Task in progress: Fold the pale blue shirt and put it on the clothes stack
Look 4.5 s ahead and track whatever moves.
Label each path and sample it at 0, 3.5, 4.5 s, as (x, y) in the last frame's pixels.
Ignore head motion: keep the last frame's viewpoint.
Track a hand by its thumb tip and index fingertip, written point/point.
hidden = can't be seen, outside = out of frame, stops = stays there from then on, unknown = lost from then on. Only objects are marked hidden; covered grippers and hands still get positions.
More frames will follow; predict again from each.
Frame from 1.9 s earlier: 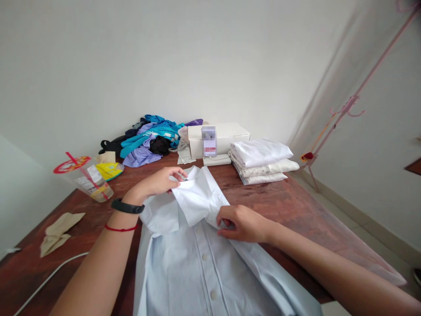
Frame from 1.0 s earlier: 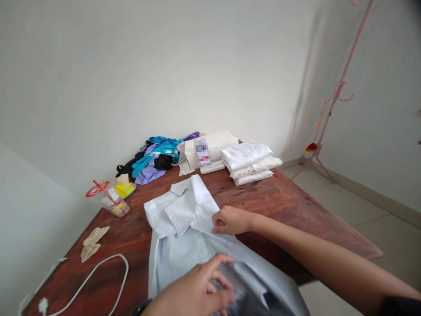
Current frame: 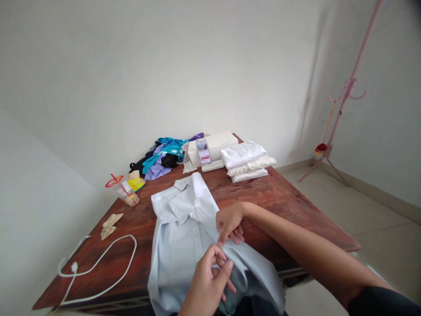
pale blue button-up shirt: (193, 244) (196, 246) (191, 235)
right hand: (219, 252)/(229, 240) (201, 239)/(195, 215) (202, 220)/(198, 212)

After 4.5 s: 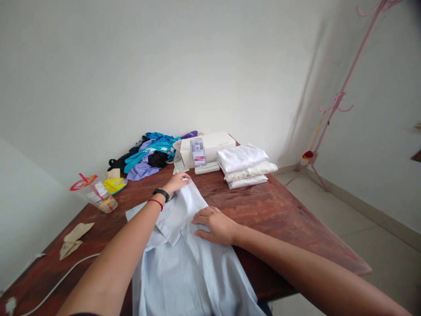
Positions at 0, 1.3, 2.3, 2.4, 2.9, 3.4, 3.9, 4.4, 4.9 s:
pale blue button-up shirt: (181, 253) (185, 245) (189, 240) (189, 240) (186, 239) (184, 238) (184, 242) (189, 240) (189, 239)
left hand: (191, 182)/(191, 180) (168, 177)/(163, 174) (166, 182)/(162, 178) (165, 181)/(162, 177) (163, 179)/(162, 175) unknown
right hand: (195, 235)/(191, 225) (210, 216)/(208, 210) (249, 262)/(248, 258) (251, 261)/(248, 263) (241, 291)/(233, 282) (243, 287)/(219, 272) (222, 244)/(209, 229) unknown

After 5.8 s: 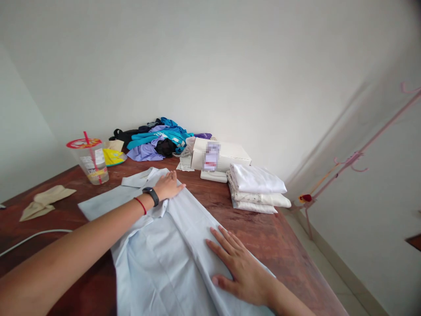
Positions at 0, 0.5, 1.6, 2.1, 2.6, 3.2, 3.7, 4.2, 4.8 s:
pale blue button-up shirt: (171, 243) (171, 253) (175, 258) (175, 256) (175, 256) (178, 255) (169, 249) (160, 253) (166, 250)
left hand: (186, 185)/(177, 174) (219, 245)/(225, 223) unknown
right hand: (216, 285)/(207, 243) (215, 284)/(207, 241) (234, 282)/(225, 240) (237, 283)/(230, 239) (259, 287)/(243, 252) outside/(267, 282) (266, 292)/(255, 259) (150, 243)/(146, 234) (171, 202)/(170, 206)

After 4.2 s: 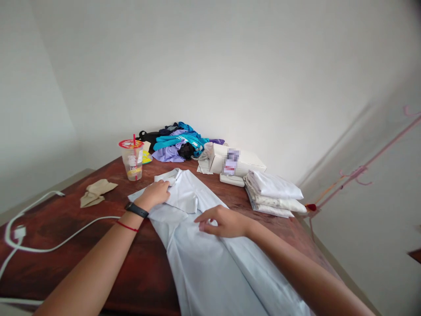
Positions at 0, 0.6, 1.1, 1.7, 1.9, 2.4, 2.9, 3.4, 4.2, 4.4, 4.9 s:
pale blue button-up shirt: (201, 241) (203, 240) (203, 239) (205, 242) (207, 242) (209, 242) (207, 241) (210, 238) stops
left hand: (168, 192)/(171, 188) (173, 186)/(172, 184) (154, 186)/(159, 181) (183, 181)/(180, 176) (187, 181)/(185, 178) (168, 171)/(166, 177) (173, 178)/(169, 181) (168, 193)/(170, 186) (166, 183)/(162, 186) (164, 182)/(157, 186) (157, 187)/(155, 187)
right hand: (202, 230)/(193, 224) (207, 198)/(204, 202) (205, 201)/(203, 204) (191, 195)/(185, 197) (184, 201)/(186, 204) (198, 190)/(197, 190) (184, 194)/(184, 185) (196, 191)/(194, 179) (196, 189)/(197, 180) (197, 187)/(199, 179) (202, 187)/(202, 180)

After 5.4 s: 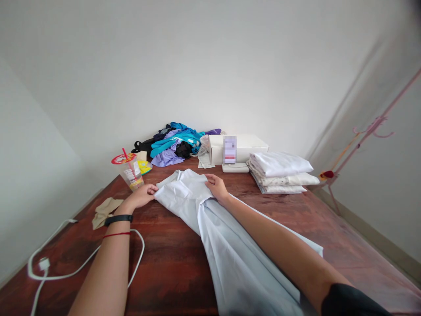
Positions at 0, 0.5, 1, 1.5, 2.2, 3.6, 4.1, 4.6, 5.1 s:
pale blue button-up shirt: (218, 230) (218, 231) (219, 231) (218, 232) (218, 231) (230, 228) (231, 226) (236, 228) (233, 229)
left hand: (157, 196)/(159, 192) (156, 196)/(154, 196) (152, 188)/(153, 187) (162, 188)/(157, 192) (197, 197)/(191, 198) (205, 253)/(225, 242) (203, 254)/(225, 241) (213, 231)/(227, 217) (207, 204)/(210, 200)
right hand: (205, 182)/(204, 176) (204, 182)/(204, 175) (206, 181)/(205, 175) (204, 182)/(203, 176) (204, 180)/(203, 177) (229, 310)/(224, 287) (236, 292)/(245, 277) (265, 238)/(287, 243) (284, 250)/(304, 252)

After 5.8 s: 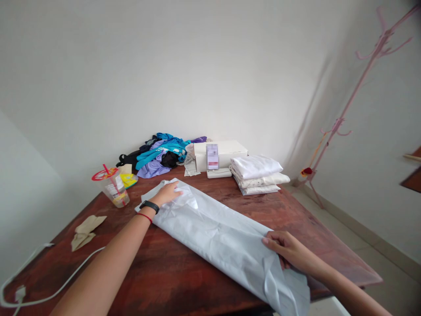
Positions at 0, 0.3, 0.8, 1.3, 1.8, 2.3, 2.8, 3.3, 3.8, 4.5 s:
pale blue button-up shirt: (214, 233) (214, 229) (213, 230) (216, 231) (227, 234) (215, 227) (212, 229) (208, 245) (207, 240) (206, 239)
right hand: (262, 240)/(273, 253) (265, 238)/(277, 252) (269, 248)/(264, 239) (284, 275)/(267, 254) outside/(282, 259) (300, 285)/(268, 267) (311, 295)/(280, 240) (280, 258)/(276, 262) (235, 232)/(241, 237) (242, 233)/(243, 234)

